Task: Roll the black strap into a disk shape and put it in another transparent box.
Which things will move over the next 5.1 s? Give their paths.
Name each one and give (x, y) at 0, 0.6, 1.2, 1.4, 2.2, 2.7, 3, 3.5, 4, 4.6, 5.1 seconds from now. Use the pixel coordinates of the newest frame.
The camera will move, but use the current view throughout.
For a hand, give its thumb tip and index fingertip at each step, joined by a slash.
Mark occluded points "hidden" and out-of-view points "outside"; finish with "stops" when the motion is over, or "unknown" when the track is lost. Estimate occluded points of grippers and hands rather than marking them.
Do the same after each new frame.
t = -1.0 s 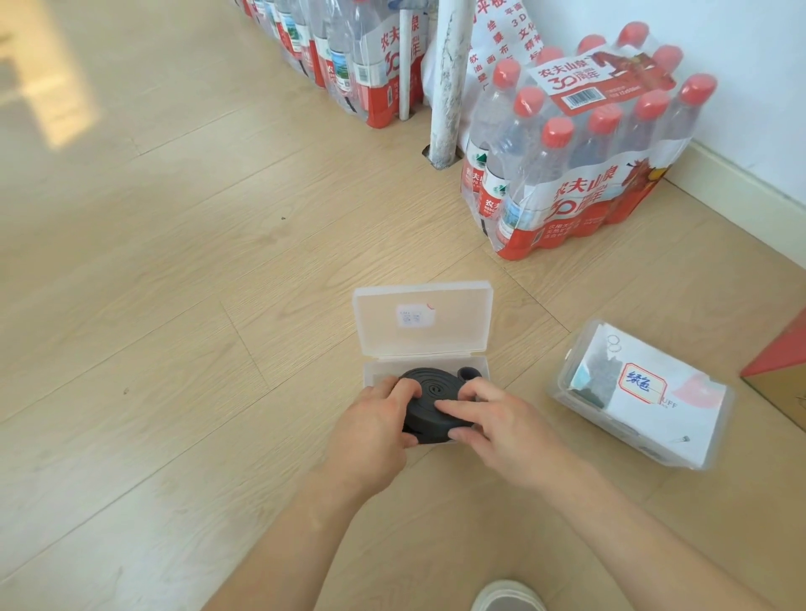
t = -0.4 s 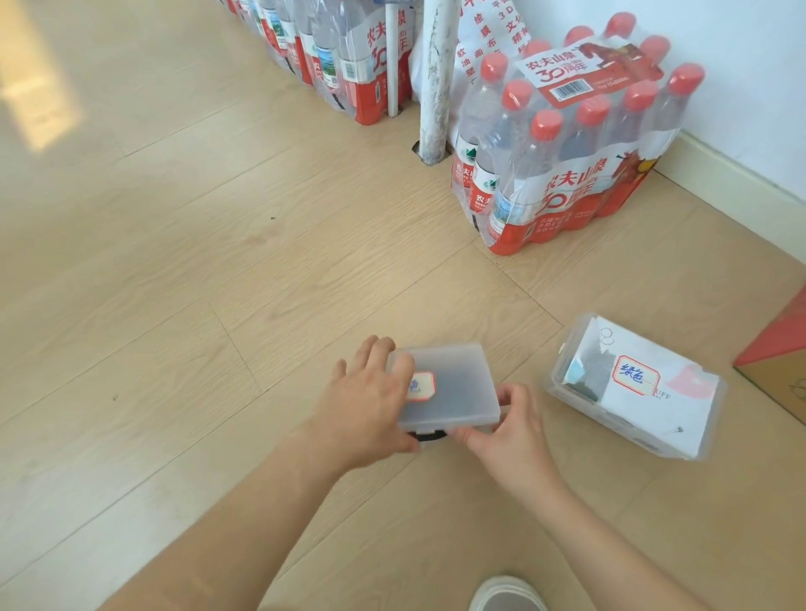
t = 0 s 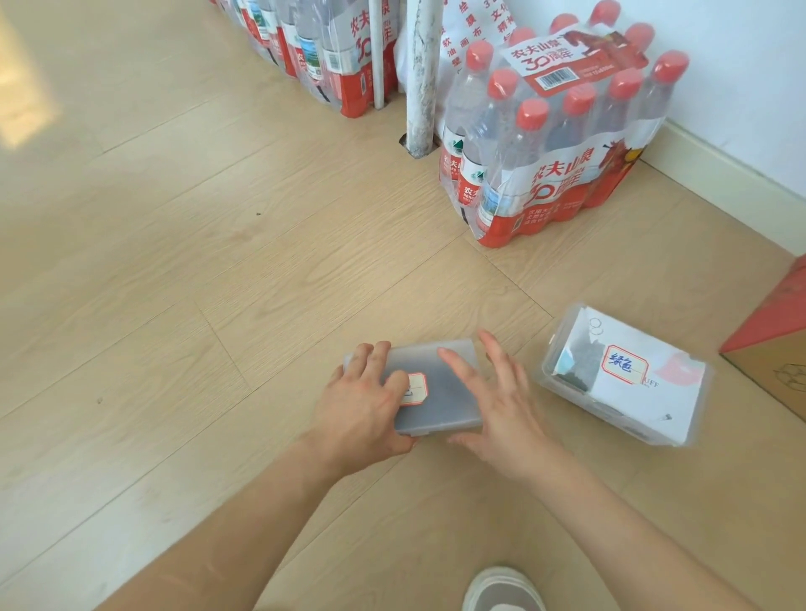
translucent plastic box with hinged lid: (422, 389) (414, 461) (401, 463) (403, 462) (418, 456) (422, 447) (426, 454) (428, 448) (427, 441) (387, 417) (412, 404)
rolled black strap: (426, 394) (413, 449) (405, 458) (408, 458) (423, 458) (421, 445) (424, 453) (429, 441) (429, 431) (388, 420) (416, 407)
left hand: (411, 442)/(384, 399) (395, 444)/(400, 418) (385, 436)/(394, 422) (385, 436)/(395, 418) (429, 513)/(388, 416) (410, 486)/(384, 459) (415, 471)/(424, 442) (402, 452)/(405, 437) (426, 467)/(400, 429) (390, 510)/(427, 460) (398, 442)/(357, 377)
right hand: (445, 437)/(437, 350) (437, 431)/(416, 402) (400, 503)/(400, 389) (422, 512)/(402, 408) (414, 495)/(418, 387) (402, 463)/(407, 425) (422, 468)/(433, 419) (414, 454)/(463, 362) (402, 448)/(441, 365) (436, 428)/(450, 444) (491, 390)/(507, 353)

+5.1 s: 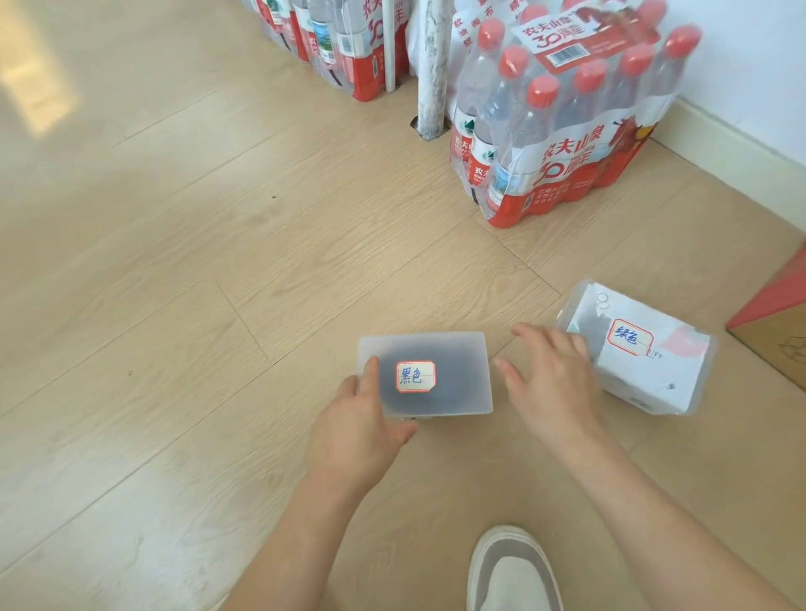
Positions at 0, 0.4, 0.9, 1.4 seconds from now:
translucent plastic box with hinged lid: (424, 374) (466, 315) (501, 284) (510, 272)
rolled black strap: (428, 375) (468, 315) (505, 284) (513, 273)
clear plastic box with white printed card: (635, 348) (624, 348) (604, 334) (621, 329)
left hand: (411, 407)/(372, 347) (462, 355)/(423, 323) (503, 326)/(469, 318) (516, 331)/(481, 292)
right hand: (500, 359)/(516, 325) (590, 365)/(575, 311) (557, 358)/(566, 318) (632, 369)/(639, 319)

